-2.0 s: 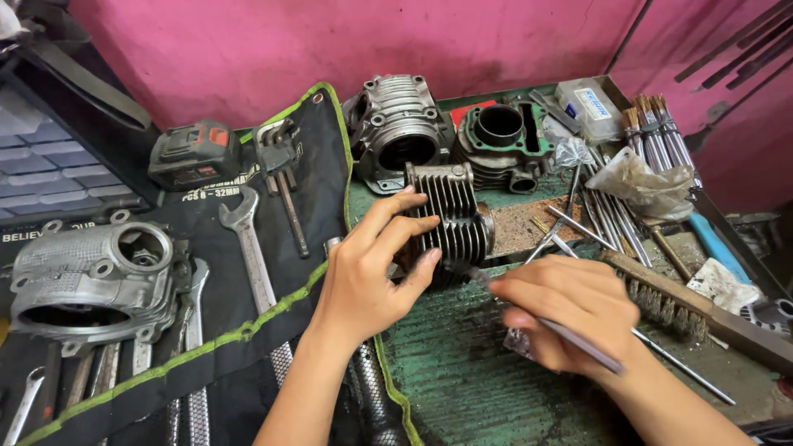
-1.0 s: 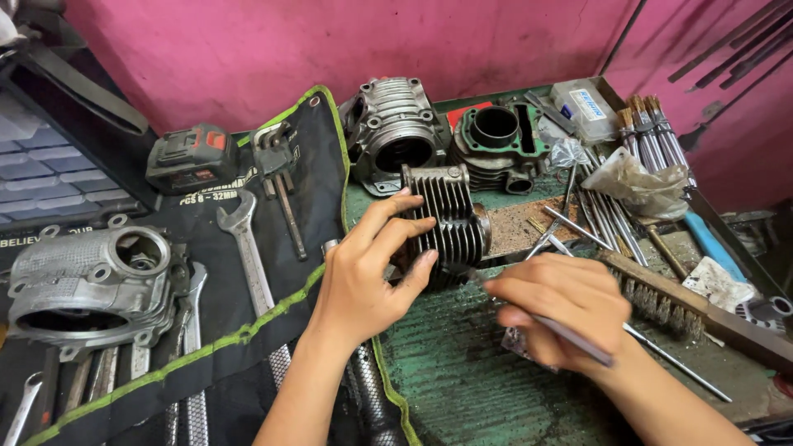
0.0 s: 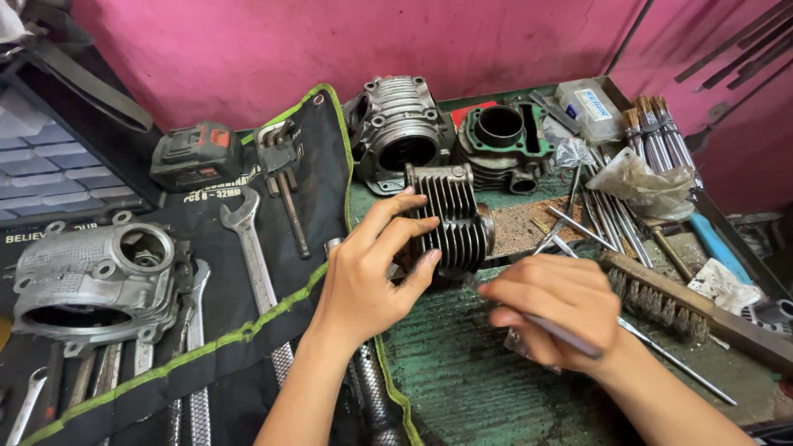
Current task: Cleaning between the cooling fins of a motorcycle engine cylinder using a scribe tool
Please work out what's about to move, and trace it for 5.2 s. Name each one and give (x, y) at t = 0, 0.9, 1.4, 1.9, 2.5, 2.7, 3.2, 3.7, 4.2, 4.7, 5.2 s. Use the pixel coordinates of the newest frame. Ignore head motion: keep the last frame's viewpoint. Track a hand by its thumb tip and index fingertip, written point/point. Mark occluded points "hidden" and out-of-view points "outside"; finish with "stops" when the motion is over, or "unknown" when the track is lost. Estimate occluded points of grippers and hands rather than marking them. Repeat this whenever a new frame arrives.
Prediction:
thin brush with a gray-purple handle: (528, 313) (557, 303) (558, 307) (567, 309) (549, 316) (505, 325) (508, 321) (527, 324) (515, 321) (517, 311) (532, 326)
left hand: (434, 252)/(433, 226) (431, 251)/(433, 225) (433, 252)/(434, 226) (433, 252)/(434, 226) (433, 252)/(431, 226) (433, 252)/(432, 227) (423, 245)/(433, 224) (415, 242)/(432, 223) (419, 244)/(434, 222) stops
right hand: (490, 313)/(482, 296) (539, 298)/(514, 293) (535, 303)/(510, 292) (550, 305)/(520, 286) (524, 316)/(499, 302) (470, 331)/(463, 308) (474, 330)/(472, 307) (488, 326)/(489, 307) (478, 327)/(480, 304) (473, 311)/(480, 293) (490, 323)/(499, 300)

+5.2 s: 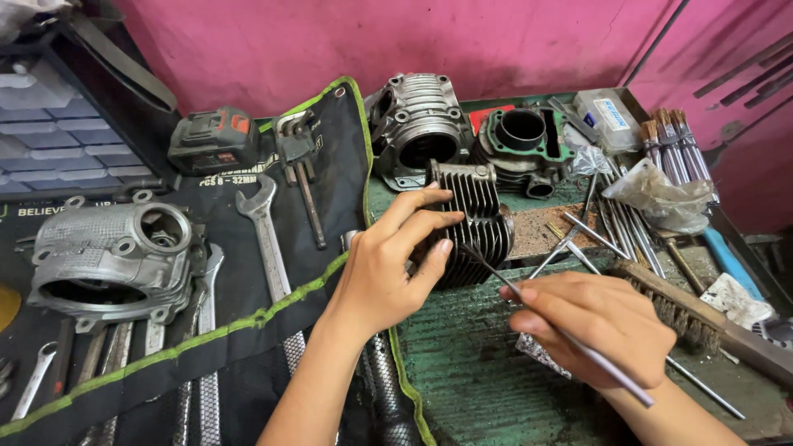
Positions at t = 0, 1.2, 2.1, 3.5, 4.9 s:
thin brush with a gray-purple handle: (556, 326) (525, 357) (505, 343) (569, 325) (520, 337)
right hand: (513, 321)/(524, 298) (494, 342)/(482, 316) (481, 318)/(475, 302) (537, 307)/(520, 285) (499, 310)/(487, 288)

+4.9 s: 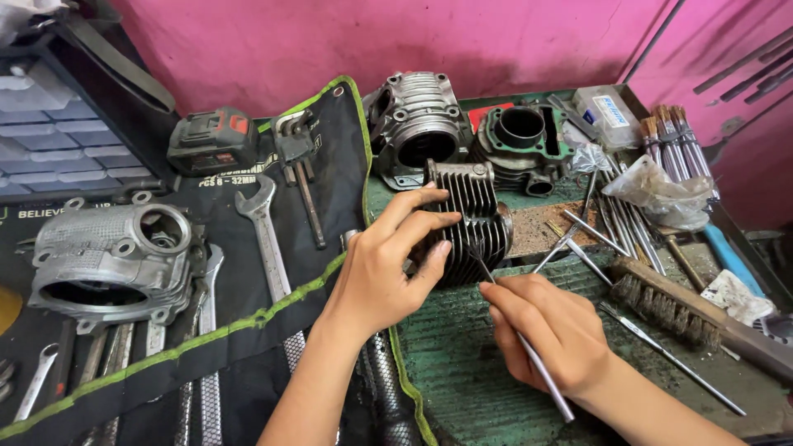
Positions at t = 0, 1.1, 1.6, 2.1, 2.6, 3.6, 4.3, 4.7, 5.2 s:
thin brush with a gray-purple handle: (520, 336) (539, 332) (517, 323) (518, 331) (507, 338) (536, 348) (557, 331) (585, 330) (559, 322)
right hand: (499, 309)/(486, 287) (510, 316)/(498, 286) (493, 304)/(487, 281) (493, 308)/(485, 284) (479, 321)/(474, 291) (505, 322)/(488, 304) (521, 312)/(500, 306) (546, 310)/(517, 296) (525, 314)/(500, 295)

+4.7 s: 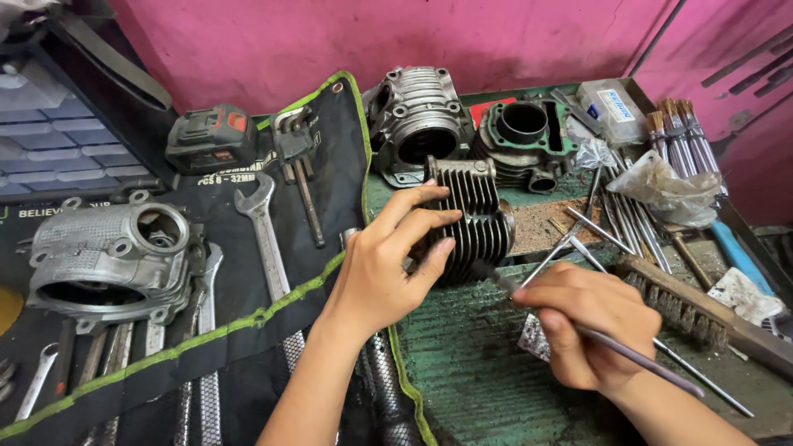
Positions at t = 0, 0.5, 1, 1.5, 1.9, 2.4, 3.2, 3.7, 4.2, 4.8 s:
thin brush with a gray-purple handle: (586, 331) (559, 323) (556, 325) (541, 331) (549, 325) (539, 329) (541, 331) (546, 327) (521, 332) (533, 321)
right hand: (546, 310)/(516, 295) (525, 314)/(499, 294) (521, 319)/(495, 298) (503, 322)/(488, 311) (513, 320)/(491, 302) (497, 324)/(481, 312) (507, 328)/(484, 303) (511, 328)/(491, 295) (484, 327)/(471, 320) (494, 314)/(480, 302)

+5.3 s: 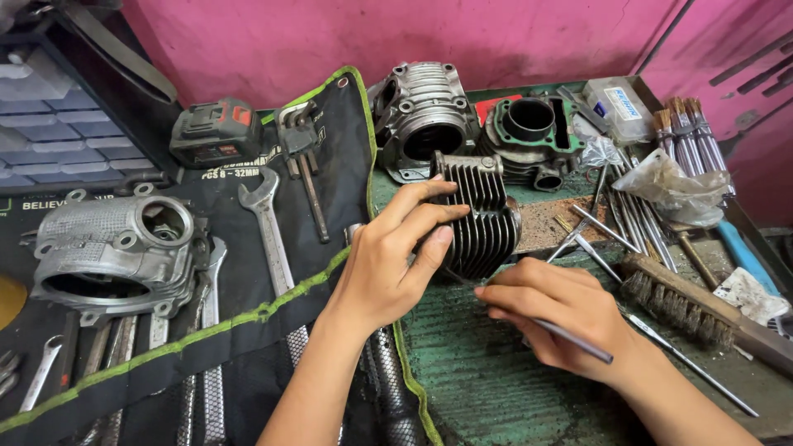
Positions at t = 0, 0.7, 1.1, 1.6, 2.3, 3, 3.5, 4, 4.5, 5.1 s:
thin brush with a gray-purple handle: (530, 317) (533, 317) (542, 318) (524, 325) (517, 325) (547, 322) (536, 321) (546, 321) (567, 315) (555, 313)
right hand: (494, 309)/(479, 295) (494, 312)/(480, 298) (504, 304)/(489, 288) (486, 320)/(478, 310) (477, 314)/(469, 299) (505, 314)/(495, 296) (495, 311)/(488, 297) (505, 313)/(492, 297) (523, 302)/(510, 291) (513, 303)/(504, 295)

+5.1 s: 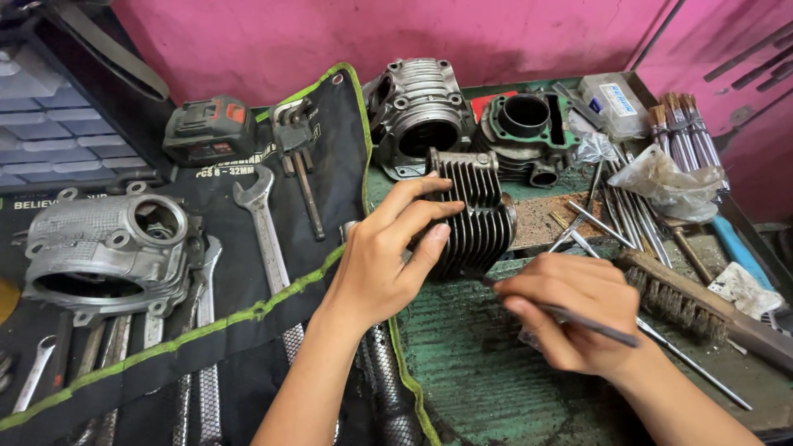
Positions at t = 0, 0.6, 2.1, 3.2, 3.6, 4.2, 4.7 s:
thin brush with a gray-purple handle: (550, 308) (512, 304) (532, 317) (567, 301) (591, 288) (585, 288) (557, 298)
right hand: (508, 299)/(499, 292) (480, 297)/(482, 288) (490, 315)/(485, 306) (537, 293)/(510, 276) (564, 279)/(549, 262) (567, 280)/(544, 268) (521, 291)/(511, 291)

